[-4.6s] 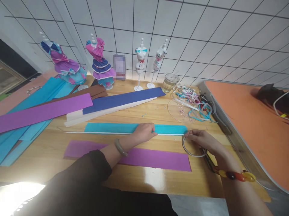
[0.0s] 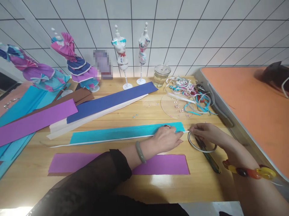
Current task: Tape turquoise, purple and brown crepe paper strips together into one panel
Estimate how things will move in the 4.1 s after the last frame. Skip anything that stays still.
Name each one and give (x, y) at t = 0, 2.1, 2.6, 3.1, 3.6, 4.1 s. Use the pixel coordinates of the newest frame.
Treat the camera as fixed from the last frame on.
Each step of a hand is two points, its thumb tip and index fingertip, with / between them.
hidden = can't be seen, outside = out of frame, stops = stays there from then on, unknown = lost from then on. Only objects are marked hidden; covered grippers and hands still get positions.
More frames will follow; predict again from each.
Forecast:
purple crepe paper strip: (135, 167) (83, 192) (68, 200) (30, 203) stops
thin roll of double-sided tape: (202, 140) hidden (155, 173) hidden hidden hidden
white tape backing strip: (121, 139) (110, 149) (110, 149) (103, 148) (102, 151) (94, 156)
left hand: (182, 142)/(180, 135) (62, 169)/(67, 160) (59, 169)/(62, 165) (44, 153)/(50, 154) (30, 158)/(46, 155) (22, 156)/(37, 147)

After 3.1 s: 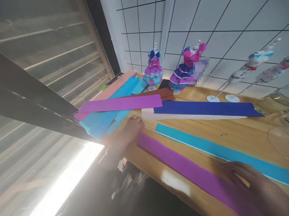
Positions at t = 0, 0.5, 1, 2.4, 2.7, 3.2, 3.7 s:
white tape backing strip: (202, 151) (208, 154) (207, 155) stops
left hand: (141, 127)/(142, 129) (143, 126)/(147, 129) (148, 124)/(150, 122) (154, 134)/(153, 139) (154, 133)/(152, 138) stops
right hand: (230, 177)/(218, 165) (167, 139)/(163, 134) (152, 128)/(153, 134) (162, 128)/(162, 135) (162, 130)/(161, 137) (162, 132)/(160, 138) (161, 132)/(161, 139)

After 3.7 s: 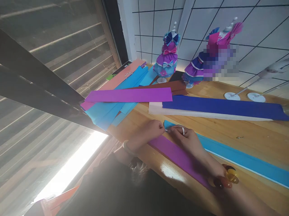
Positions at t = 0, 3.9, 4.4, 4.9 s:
purple crepe paper strip: (192, 169) (192, 169) (219, 183) (220, 185)
white tape backing strip: (222, 158) (283, 192) stops
left hand: (163, 130)/(158, 132) (161, 127)/(159, 123) (159, 133)/(159, 130) (162, 135)/(163, 131)
right hand: (171, 129)/(169, 136) (267, 213)/(254, 196) unknown

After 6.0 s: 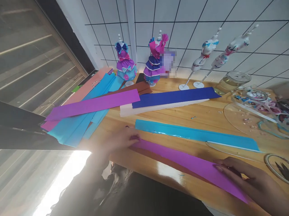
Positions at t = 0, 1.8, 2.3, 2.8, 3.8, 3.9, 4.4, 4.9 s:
purple crepe paper strip: (183, 159) (184, 149) (186, 147) (188, 148) (189, 144) stops
left hand: (138, 140)/(140, 141) (137, 130)/(136, 131) (137, 128)/(136, 131) stops

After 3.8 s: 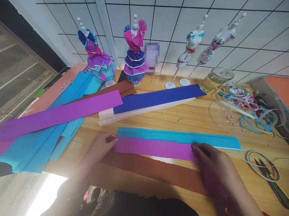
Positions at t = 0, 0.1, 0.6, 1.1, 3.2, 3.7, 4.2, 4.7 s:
left hand: (119, 139)/(118, 142) (119, 139)/(118, 142) (119, 139)/(117, 142) (119, 139)/(118, 142) (119, 140)/(117, 143) (118, 140)/(116, 144) (139, 153)/(139, 143) (138, 159)/(137, 145)

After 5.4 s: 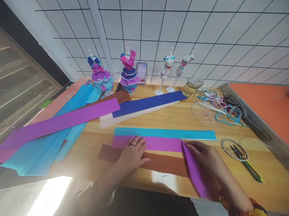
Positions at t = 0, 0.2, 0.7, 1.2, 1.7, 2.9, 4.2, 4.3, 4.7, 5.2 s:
purple crepe paper strip: (165, 145) (164, 142) (165, 141) (171, 142) (174, 142) stops
white tape backing strip: (219, 149) (219, 149) (219, 149) (217, 147) (208, 145) (235, 137) (238, 140) (238, 138) (238, 129) (238, 129)
left hand: (150, 159)/(147, 144) (147, 155)/(145, 142) (177, 159)/(174, 145) (176, 156)/(176, 143) (176, 154)/(175, 143) (176, 153)/(175, 143) (176, 152)/(175, 144) (177, 152)/(176, 144) (177, 153)/(173, 147) (176, 153)/(172, 148)
right hand: (188, 145)/(184, 144) (188, 150)/(183, 146) (192, 147)/(186, 143) (198, 146)/(193, 148) (219, 149)/(215, 149) (281, 157)/(288, 144) (250, 142)/(249, 138) unknown

